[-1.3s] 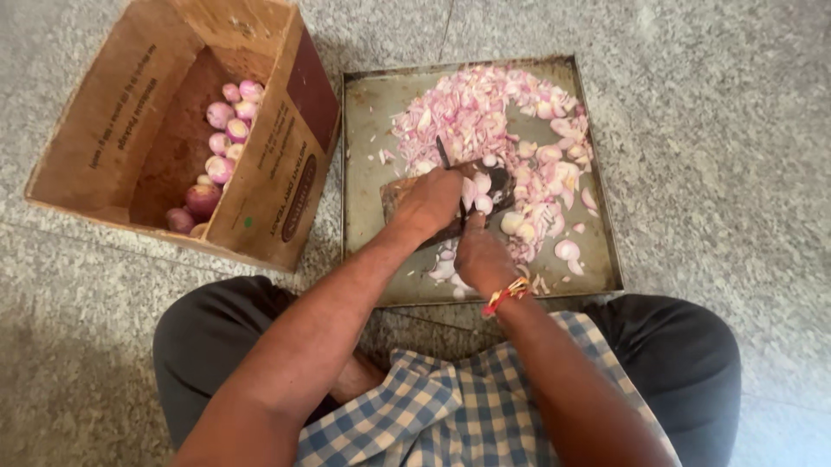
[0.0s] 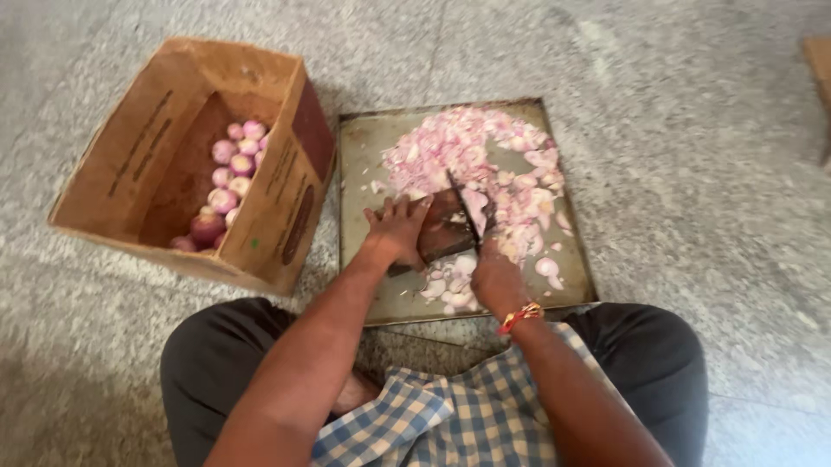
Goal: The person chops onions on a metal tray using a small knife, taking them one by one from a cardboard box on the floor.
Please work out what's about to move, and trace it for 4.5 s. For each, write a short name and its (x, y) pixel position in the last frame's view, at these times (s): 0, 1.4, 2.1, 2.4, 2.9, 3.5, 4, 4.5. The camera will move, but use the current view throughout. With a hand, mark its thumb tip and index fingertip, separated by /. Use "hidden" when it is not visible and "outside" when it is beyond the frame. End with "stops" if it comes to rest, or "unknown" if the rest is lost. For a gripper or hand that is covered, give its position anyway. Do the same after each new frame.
black knife: (465, 214) (447, 248) (419, 211) (419, 209) (441, 247) (440, 244) (420, 208) (413, 199)
small pale peeled onion: hidden (426, 238) (431, 232) (439, 234) stops
left hand: (418, 270)/(422, 198) (424, 253)/(413, 226) (428, 238)/(426, 236) (430, 237)/(430, 235) (428, 236)/(429, 234) (424, 235)/(430, 233) (426, 229)/(429, 230) (423, 228)/(428, 227)
right hand: (482, 267)/(489, 250) (460, 301)/(475, 276) (455, 277)/(460, 257) (451, 275)/(459, 261) (452, 278)/(464, 259) (450, 283)/(460, 258) (447, 273)/(456, 254) (436, 279)/(449, 259)

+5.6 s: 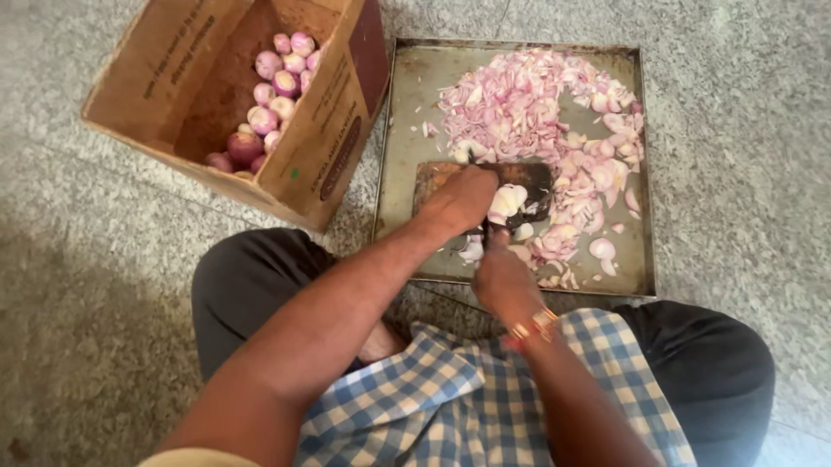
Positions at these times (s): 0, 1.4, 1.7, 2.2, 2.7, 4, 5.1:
black knife: (484, 221) (467, 166) (467, 159) (491, 218) (566, 219) (648, 206) (559, 219)
dark wooden cutting block: (483, 196) (483, 196) (483, 196) (483, 196) (492, 231) (491, 220) (483, 229)
small pale peeled onion: (503, 201) (500, 189) (504, 192) (514, 206) (577, 220) hidden hidden
pile of onion slices: (535, 119) (535, 119) (535, 119) (535, 119) (535, 119) (535, 148) (520, 134)
left hand: (479, 195)/(481, 196) (474, 195)/(476, 194) (477, 198)/(481, 196) (460, 185)/(460, 171) (445, 257)/(479, 179) (602, 250)/(606, 229) (460, 253)/(496, 178)
right hand: (488, 264)/(506, 227) (491, 240)/(502, 222) (487, 244)/(501, 224) (514, 266)/(517, 253) (571, 279)/(589, 256) (614, 263)/(626, 252) (544, 280)/(560, 271)

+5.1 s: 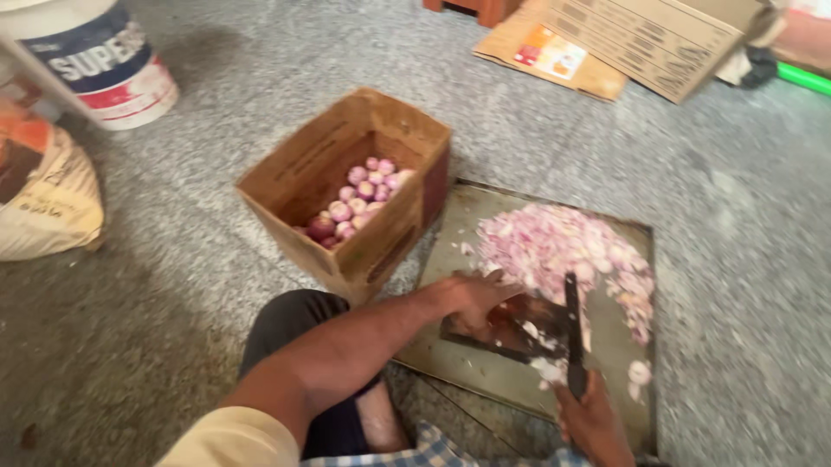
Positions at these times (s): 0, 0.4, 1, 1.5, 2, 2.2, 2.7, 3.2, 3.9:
black knife: (574, 331) (577, 326) (561, 321) (570, 331) (580, 324) (585, 330) (585, 327) (562, 317) (565, 315)
handful of small peeled onions: hidden hidden (334, 213) (313, 218) (443, 242) (433, 303) (450, 288) stops
purple peeled onion: hidden hidden hidden hidden (424, 254) (423, 308) (456, 332) stops
large pink peeled onion: (321, 227) (321, 227) hidden hidden hidden hidden hidden (327, 229) (391, 180)
left hand: (482, 336)/(523, 281) (359, 185)/(357, 179) (360, 229)/(361, 229) (352, 247)/(343, 237) (465, 239)/(459, 220) (460, 287)/(452, 289) (434, 271)/(445, 259) (364, 238)/(363, 234) (402, 185)/(406, 170)
right hand: (554, 383)/(570, 380) (555, 372)/(573, 373) (544, 366)/(554, 365) (555, 377)/(568, 372) (560, 368)/(571, 367) (567, 373)/(577, 371) (568, 372)/(580, 372) (550, 362)/(562, 361) (549, 359)/(560, 358)

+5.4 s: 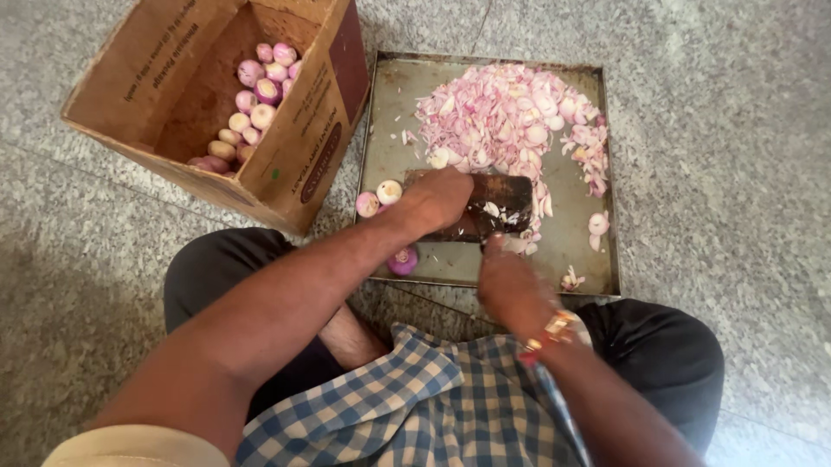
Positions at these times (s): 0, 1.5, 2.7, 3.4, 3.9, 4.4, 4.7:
black knife: (478, 227) (449, 159) (466, 219) (474, 211) (454, 162) (455, 156) (455, 154)
large pink peeled onion: (461, 201) (465, 194) (472, 208) (479, 208) (481, 199) stops
left hand: (453, 198)/(453, 200) (451, 200)/(456, 192) (457, 205)/(460, 188) (458, 195)/(458, 194) (460, 197)/(459, 194) (462, 191)/(463, 191) (468, 188)/(466, 189)
right hand: (496, 271)/(504, 248) (466, 240)/(482, 212) (468, 257)/(482, 242) (482, 261)/(496, 229) (465, 252)/(486, 221) (464, 243)/(482, 220) (465, 240)/(484, 216)

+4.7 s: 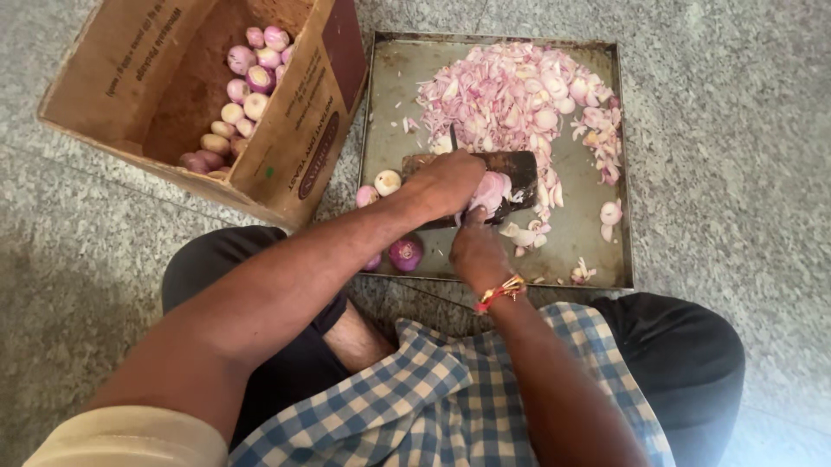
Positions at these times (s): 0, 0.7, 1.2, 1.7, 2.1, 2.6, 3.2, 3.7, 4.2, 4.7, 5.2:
black knife: (456, 147) (467, 193) (455, 144) (462, 140) (473, 200) (457, 135) (454, 139) (465, 193) (454, 146) (473, 212) (515, 228)
dark wooden cutting block: (470, 187) (470, 187) (470, 187) (470, 187) (470, 187) (470, 187) (470, 187) (470, 187) (470, 187) (470, 187) (474, 217)
large pink peeled onion: (487, 191) (484, 184) (487, 186) (490, 185) (488, 184) (489, 182) (489, 187) (491, 185) (488, 175) (496, 198) (551, 226)
left hand: (470, 183)/(467, 183) (472, 184)/(466, 185) (470, 177)/(468, 180) (471, 173)/(470, 177) (465, 175)/(468, 176) (466, 169)/(466, 172) (466, 165)/(465, 172) (461, 172)/(463, 175) (461, 180)/(463, 179) (433, 196)/(427, 147) (442, 260)/(475, 190)
right hand: (467, 236)/(487, 211) (471, 229)/(485, 212) (467, 235)/(484, 215) (469, 233)/(491, 204) (477, 238)/(494, 214) (467, 232)/(483, 209) (465, 236)/(484, 211) (468, 235)/(486, 216) (472, 224)/(484, 204) (479, 260)/(485, 243) (521, 289)/(541, 268)

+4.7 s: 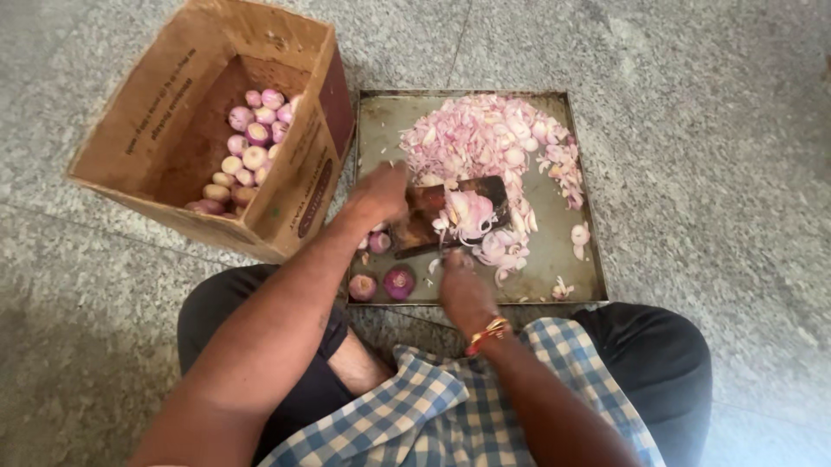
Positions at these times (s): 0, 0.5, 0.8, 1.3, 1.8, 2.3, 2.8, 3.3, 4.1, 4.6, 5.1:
black knife: (448, 227) (487, 238) (471, 228) (454, 233) (462, 215) (464, 225) (429, 181) (436, 178) (435, 173) (465, 214) (460, 215)
purple peeled onion: (399, 282) (399, 282) (409, 265) (430, 234) (449, 218) (443, 220) (450, 214) (456, 212) stops
large pink peeled onion: (467, 213) (517, 233) hidden hidden hidden hidden hidden hidden hidden hidden hidden
left hand: (411, 214)/(403, 172) (424, 271)/(447, 206) (415, 288)/(416, 285) (436, 261)/(437, 232) (444, 227)/(444, 209) (441, 213)/(440, 211) (441, 214)/(440, 213) (442, 211)/(440, 211) (446, 207)/(439, 207) (448, 205)/(443, 201) (447, 204)/(447, 202)
right hand: (457, 270)/(462, 254) (498, 292)/(514, 272) (479, 290)/(495, 266) (465, 291)/(479, 265) (470, 272)/(484, 255) (478, 264)/(483, 249) (455, 254)/(466, 226) (452, 250)/(467, 222) (445, 256)/(463, 226) (473, 251)/(482, 240) (472, 251)/(478, 232)

